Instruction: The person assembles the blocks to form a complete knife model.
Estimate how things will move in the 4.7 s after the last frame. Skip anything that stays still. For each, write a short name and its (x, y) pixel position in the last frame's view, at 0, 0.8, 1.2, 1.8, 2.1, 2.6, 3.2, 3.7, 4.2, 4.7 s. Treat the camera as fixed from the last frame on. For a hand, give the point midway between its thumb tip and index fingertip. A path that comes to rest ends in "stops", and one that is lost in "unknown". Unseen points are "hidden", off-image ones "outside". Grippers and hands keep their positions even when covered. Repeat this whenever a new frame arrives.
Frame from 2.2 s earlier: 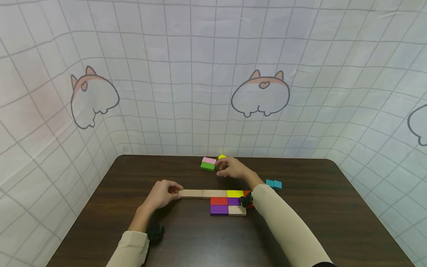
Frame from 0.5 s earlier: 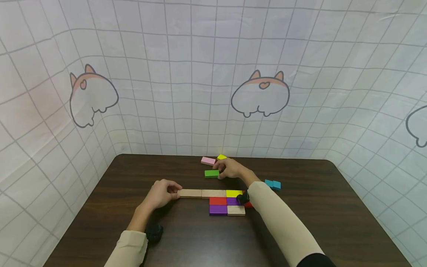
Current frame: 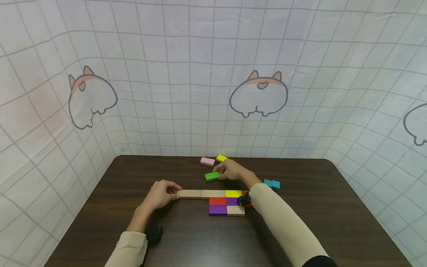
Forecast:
green rectangular block: (212, 177) (232, 187) (249, 200) (257, 213) (257, 213) (257, 213) (254, 210) stops
right hand: (215, 174) (235, 185) (251, 198) (258, 209) (259, 209) (258, 210) (255, 209) (254, 208) (254, 208) (254, 203)

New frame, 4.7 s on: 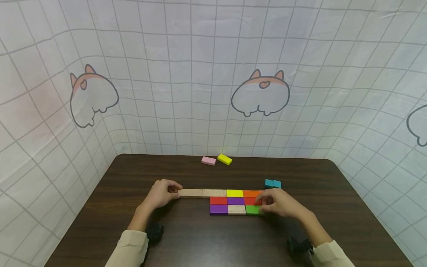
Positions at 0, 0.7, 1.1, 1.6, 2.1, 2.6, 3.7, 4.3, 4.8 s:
pink rectangular block: (209, 161) (209, 161) (209, 161) (209, 161) (208, 160) (209, 162) (221, 176) (234, 193) (237, 210)
right hand: (255, 203) (237, 171) (223, 166) (214, 162) (210, 161) (211, 161) (224, 174) (235, 192) (238, 207)

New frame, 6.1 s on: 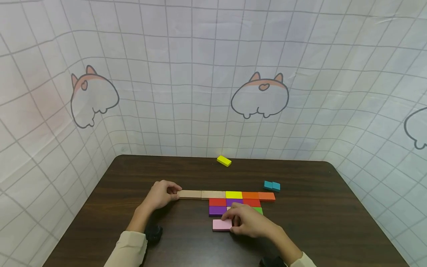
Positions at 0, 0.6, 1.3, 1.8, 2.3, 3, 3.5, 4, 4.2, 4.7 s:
right hand: (225, 222) (224, 223) (221, 219) (221, 218) (221, 218) (222, 212) (229, 185) (226, 166) (226, 162) (225, 161)

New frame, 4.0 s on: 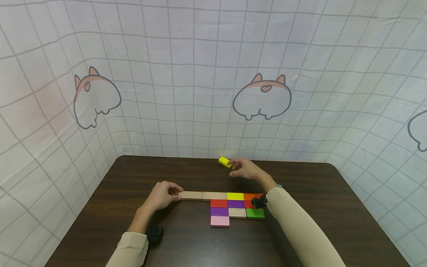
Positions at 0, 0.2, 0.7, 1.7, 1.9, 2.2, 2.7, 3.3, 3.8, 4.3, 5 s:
yellow rectangular block: (225, 162) (225, 162) (226, 162) (229, 169) (230, 171) (231, 172) (237, 178) (247, 196) (249, 214) (247, 222) (245, 224)
right hand: (228, 168) (228, 163) (226, 162) (230, 167) (231, 169) (232, 170) (237, 177) (246, 195) (249, 210) (248, 218) (245, 221)

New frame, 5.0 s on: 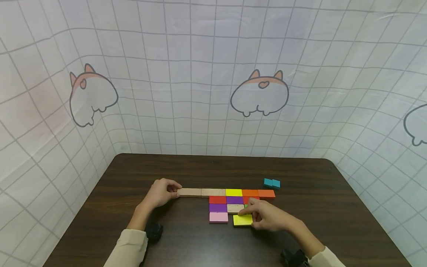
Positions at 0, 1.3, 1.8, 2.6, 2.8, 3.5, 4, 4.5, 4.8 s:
right hand: (243, 217) (243, 217) (241, 216) (239, 215) (239, 215) (248, 196) (272, 180) stops

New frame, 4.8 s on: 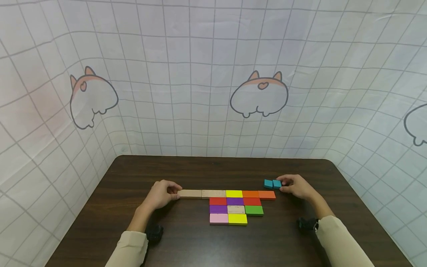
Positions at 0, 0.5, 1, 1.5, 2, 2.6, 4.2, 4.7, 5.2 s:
small teal square block: (278, 184) (280, 184) (280, 191) (270, 202) (268, 204) stops
right hand: (275, 182) (278, 182) (278, 189) (269, 199) (266, 201) (264, 201) (263, 200) (269, 186) (269, 181)

